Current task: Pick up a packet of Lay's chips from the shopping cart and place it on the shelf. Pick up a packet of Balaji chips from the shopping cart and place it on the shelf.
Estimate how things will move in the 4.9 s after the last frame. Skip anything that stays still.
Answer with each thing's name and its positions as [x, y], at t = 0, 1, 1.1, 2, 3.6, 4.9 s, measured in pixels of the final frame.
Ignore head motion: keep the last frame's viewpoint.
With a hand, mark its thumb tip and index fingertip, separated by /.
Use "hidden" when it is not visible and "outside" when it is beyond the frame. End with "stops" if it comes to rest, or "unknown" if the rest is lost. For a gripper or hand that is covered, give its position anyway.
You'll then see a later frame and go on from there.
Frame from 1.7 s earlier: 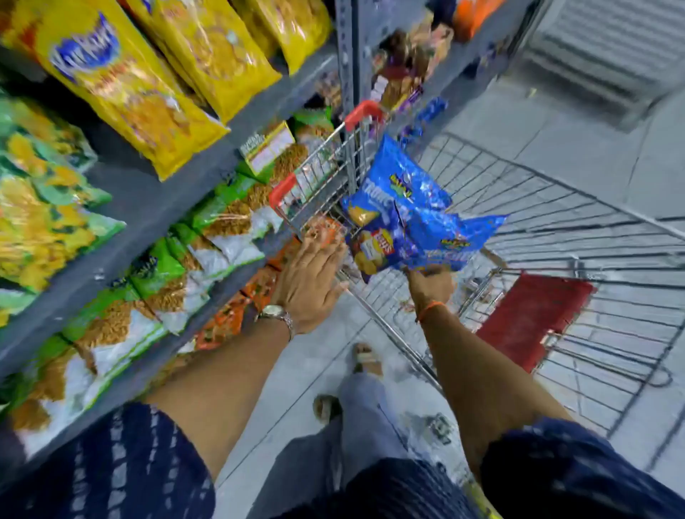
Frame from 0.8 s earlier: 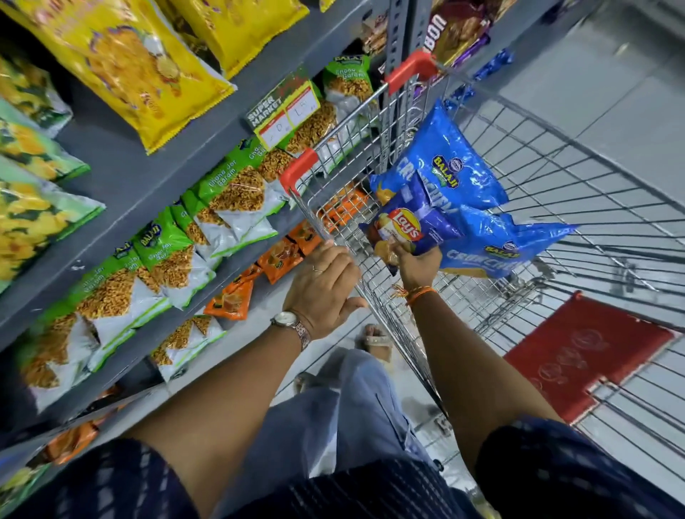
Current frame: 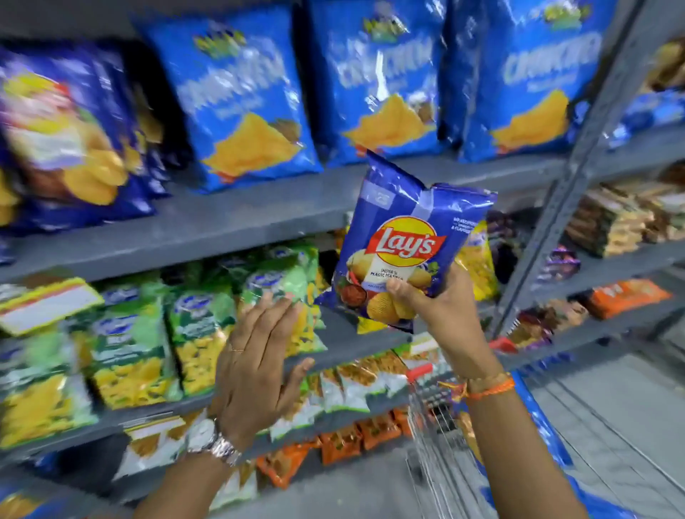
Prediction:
dark blue Lay's chips packet: [405, 246] [82, 151] [80, 152] [68, 157] stops
blue Balaji Crunchem chips packet: [586, 505] [586, 505] [586, 505] [586, 505] [526, 496] [429, 97]
left hand: [307, 345]/[294, 300] outside outside [306, 325]/[305, 293] [456, 484]/[442, 477] [326, 228]/[294, 193]
right hand: [389, 281]/[399, 256] [47, 187]/[87, 167] [46, 186]/[93, 172] [350, 218]/[351, 217] [524, 517]/[541, 513] [443, 98]/[470, 69]

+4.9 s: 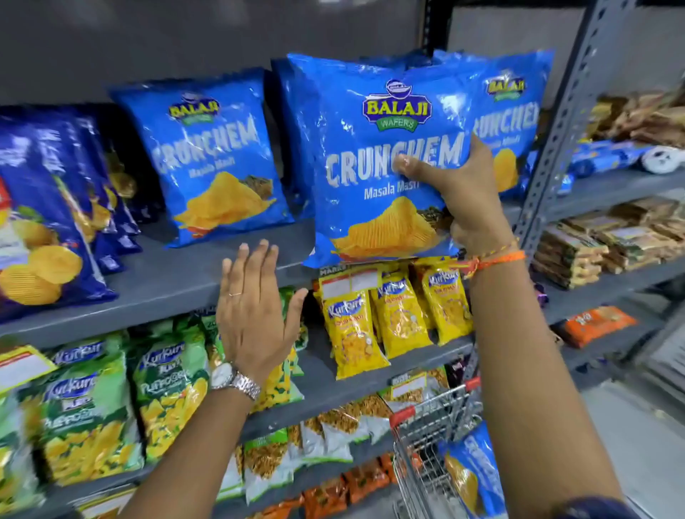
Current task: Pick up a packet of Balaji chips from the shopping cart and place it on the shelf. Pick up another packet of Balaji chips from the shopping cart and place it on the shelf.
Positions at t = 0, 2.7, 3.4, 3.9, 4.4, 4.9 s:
blue Balaji Crunchem chips packet: [387, 163] hidden hidden [339, 145] stops
blue Balaji Crunchem chips packet: [477, 471] [498, 459] [489, 411] [440, 235] [211, 167] [209, 177]
left hand: [297, 282]/[265, 248] [441, 481]/[445, 482] [417, 440]/[418, 426] [255, 301]/[239, 260] [179, 302]/[162, 284] [182, 305]/[165, 283]
right hand: [400, 164]/[423, 137] [489, 496]/[503, 489] [479, 439]/[497, 429] [451, 276]/[466, 244] [240, 191]/[249, 167] [232, 196]/[242, 169]

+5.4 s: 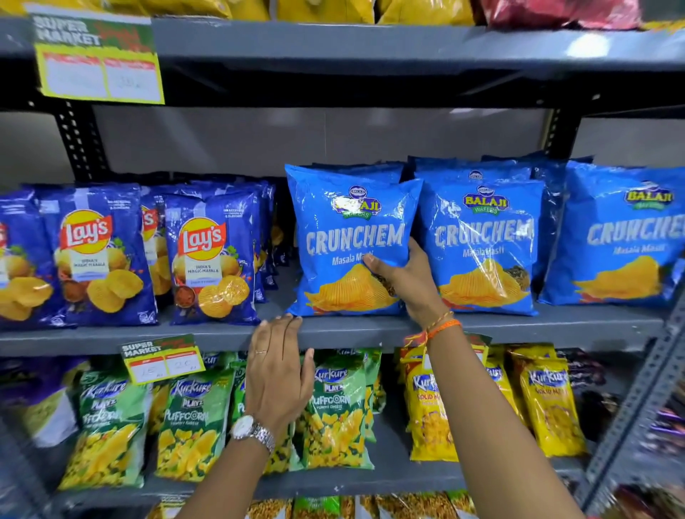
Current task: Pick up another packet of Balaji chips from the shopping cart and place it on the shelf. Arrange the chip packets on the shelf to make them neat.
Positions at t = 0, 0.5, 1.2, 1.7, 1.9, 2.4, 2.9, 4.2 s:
dark blue Lay's chips packet: [212, 255] [212, 255] [212, 255] [212, 255] [212, 255] [212, 255] [212, 255] [228, 250]
blue Balaji Crunchem chips packet: [352, 242] [350, 242] [350, 242] [350, 242] [350, 242] [351, 243] [357, 241] [335, 248]
left hand: [307, 345]/[293, 319] [326, 348]/[316, 329] [347, 347]/[340, 324] [348, 349]/[339, 325] [348, 348]/[339, 324] [343, 354]/[337, 326] [338, 356]/[337, 326] [125, 356]/[130, 330]
right hand: [365, 260]/[380, 239] [454, 250]/[480, 243] [488, 258]/[516, 238] [493, 256]/[530, 236] [506, 239]/[568, 228] [372, 260]/[402, 239] [377, 259]/[412, 241] [205, 285]/[234, 267]

